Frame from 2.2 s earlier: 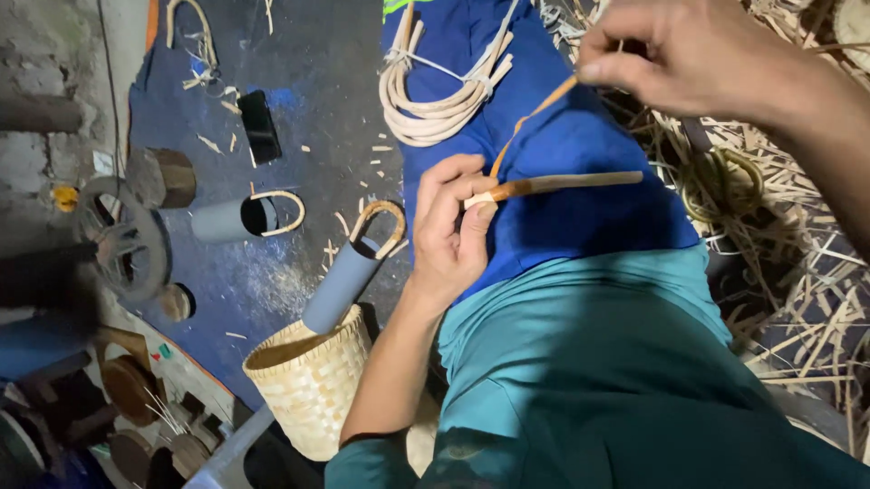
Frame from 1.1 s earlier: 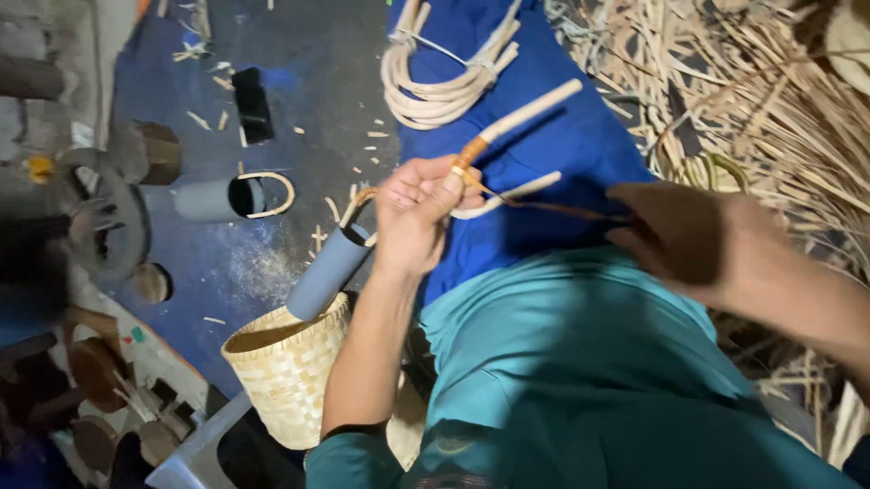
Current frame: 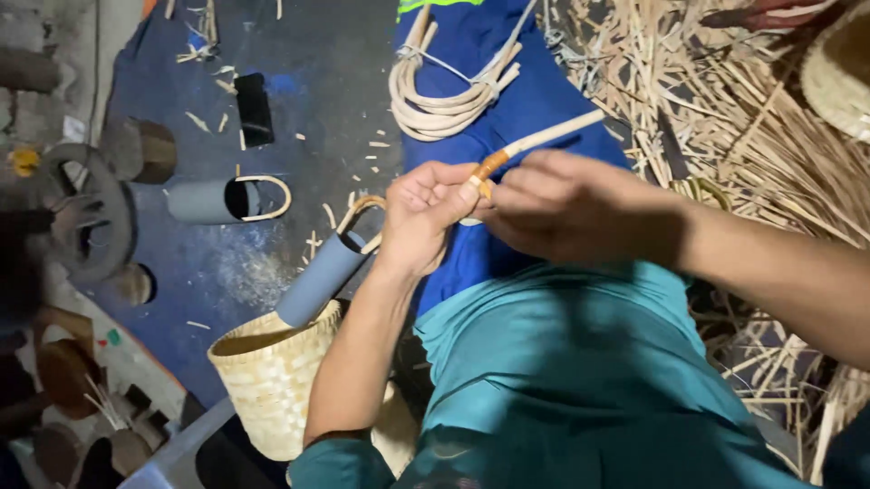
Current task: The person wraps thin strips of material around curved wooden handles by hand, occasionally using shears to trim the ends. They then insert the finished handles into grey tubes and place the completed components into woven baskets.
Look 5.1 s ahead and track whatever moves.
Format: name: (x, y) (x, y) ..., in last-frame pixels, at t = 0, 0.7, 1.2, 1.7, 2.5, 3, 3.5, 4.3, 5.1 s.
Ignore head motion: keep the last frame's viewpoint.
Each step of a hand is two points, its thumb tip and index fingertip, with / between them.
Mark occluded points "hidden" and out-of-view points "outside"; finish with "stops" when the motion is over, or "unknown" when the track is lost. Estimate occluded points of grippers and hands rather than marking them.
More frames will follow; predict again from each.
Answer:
curved wooden handle: (489, 166) (506, 193) (499, 184) (503, 177) (487, 171) (484, 169) (486, 175) (507, 177) (523, 196)
thin orange wrapping strip: (485, 190) (590, 286) (588, 237) (548, 98) (507, 193) (502, 204) (491, 211) (591, 297) (613, 217)
left hand: (471, 185)/(476, 171) (489, 209)/(474, 192) (482, 191)/(482, 177) (483, 188)/(485, 170) (473, 185)/(476, 172) (471, 183)/(473, 168) (472, 193)/(473, 176) (494, 189)/(499, 175) (515, 207)/(515, 179)
right hand: (523, 221)/(487, 211) (484, 178)/(510, 186) (569, 149)/(576, 117) (672, 90)/(678, 75) (516, 215)/(525, 210) (513, 224)/(516, 215) (505, 230)/(507, 247) (523, 225)/(510, 211) (515, 169)/(525, 188)

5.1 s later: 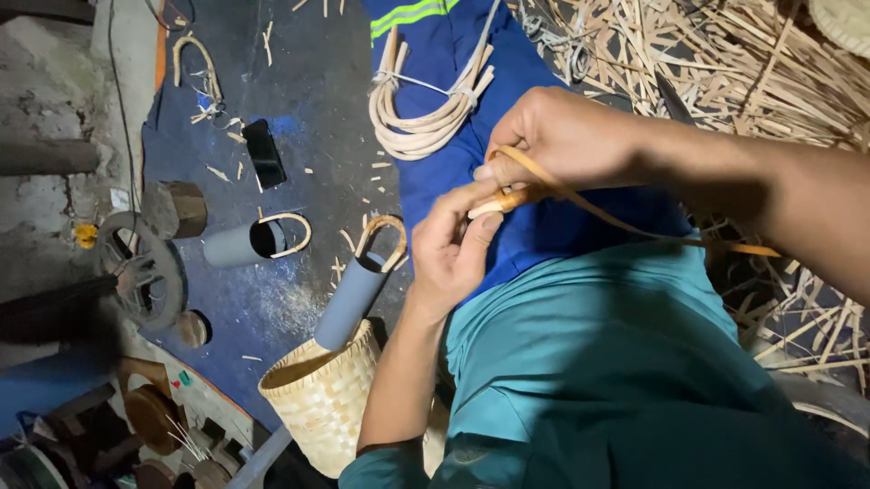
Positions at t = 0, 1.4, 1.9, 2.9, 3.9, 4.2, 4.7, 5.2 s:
curved wooden handle: (499, 202) (490, 184) (507, 187) hidden (480, 149) (485, 170) (510, 174) (490, 154)
thin orange wrapping strip: (591, 208) (595, 296) (591, 165) (536, 259) (601, 183) (563, 259) (603, 135) (610, 165)
left hand: (493, 215)/(487, 188) (487, 201)/(495, 191) (494, 201)/(488, 178) (484, 193)/(486, 173) (467, 167)/(473, 151) (478, 180)/(486, 162) (490, 193)/(479, 173) (475, 173)/(480, 155)
right hand: (483, 180)/(500, 194) (507, 221)/(497, 209) (489, 166)/(511, 171) (477, 212)/(482, 195) (637, 41)/(638, 25) (504, 214)/(487, 204) (480, 155)/(502, 157) (626, 39)/(634, 7)

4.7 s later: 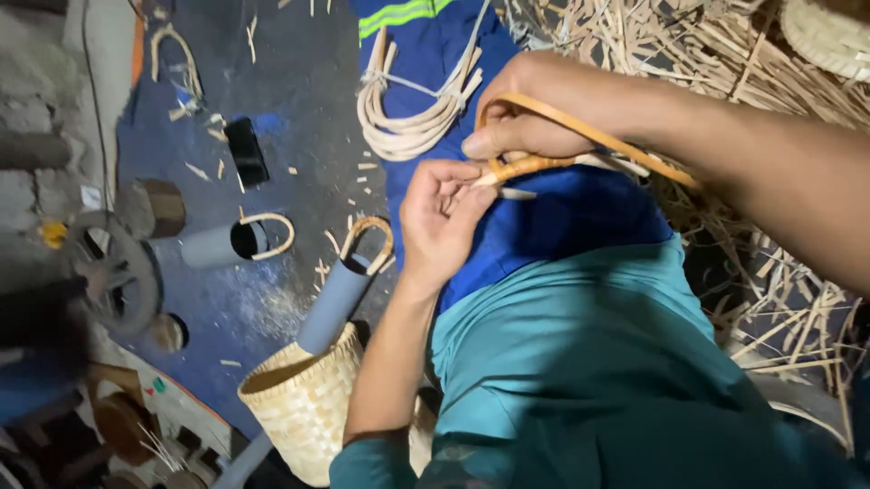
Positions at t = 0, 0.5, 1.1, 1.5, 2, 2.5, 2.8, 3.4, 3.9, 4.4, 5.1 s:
curved wooden handle: (506, 171) (486, 150) (500, 174) (512, 163) (490, 144) (513, 178) (521, 167) (483, 139) (502, 195) (499, 286) (449, 300)
thin orange wrapping strip: (598, 136) (603, 166) (613, 207) (670, 141) (573, 182) (666, 219) (748, 120) (553, 171) (655, 229) (638, 253) (525, 264)
tied bundle of curved wooden handles: (413, 111) (413, 111) (413, 111) (413, 111) (413, 111) (413, 111) (413, 111) (413, 111) (413, 111) (413, 111) (390, 124)
left hand: (485, 189)/(475, 168) (471, 169)/(476, 151) (492, 181)/(493, 169) (499, 177)/(496, 157) (477, 163)/(479, 148) (507, 181)/(503, 170) (505, 181)/(504, 159) (476, 158)/(470, 156) (495, 242)/(491, 200) (476, 321)/(485, 276) (456, 313)/(450, 311)
right hand: (478, 150)/(499, 154) (622, 46)/(631, 15) (495, 162)/(496, 152) (483, 140)/(526, 155) (637, 107)/(608, 84) (507, 155)/(497, 155) (494, 143)/(512, 153) (706, 90)/(718, 53) (504, 231)/(501, 220) (522, 318)/(519, 308) (423, 157)/(392, 129)

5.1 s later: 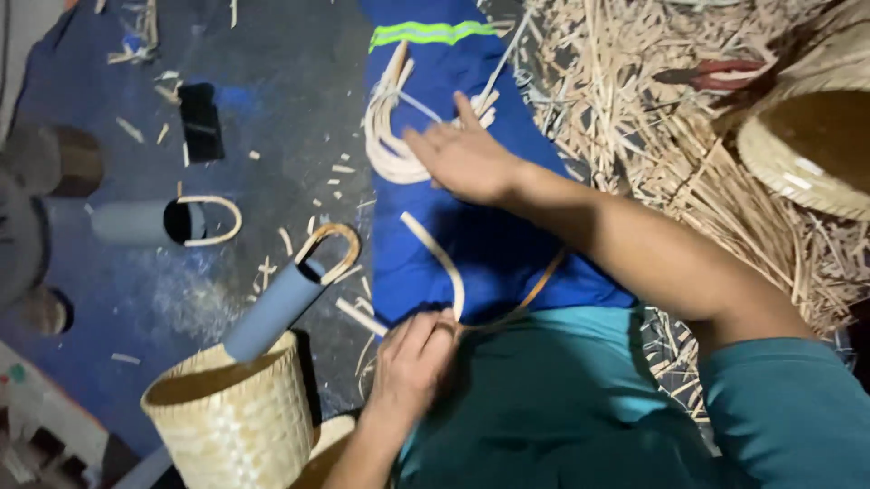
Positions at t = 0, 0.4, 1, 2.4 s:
curved wooden handle: (451, 315) (437, 304) (444, 222) (466, 290)
thin orange wrapping strip: (533, 292) (558, 311) (473, 240) (782, 140)
tied bundle of curved wooden handles: (415, 129) (533, 20) (659, 45) (659, 45)
left hand: (456, 329)/(452, 327) (433, 330)/(435, 321) (446, 245)/(428, 230) (481, 302)/(481, 273)
right hand: (438, 169)/(413, 134) (520, 106)/(524, 50) (506, 250)/(462, 218) (547, 274)/(519, 257)

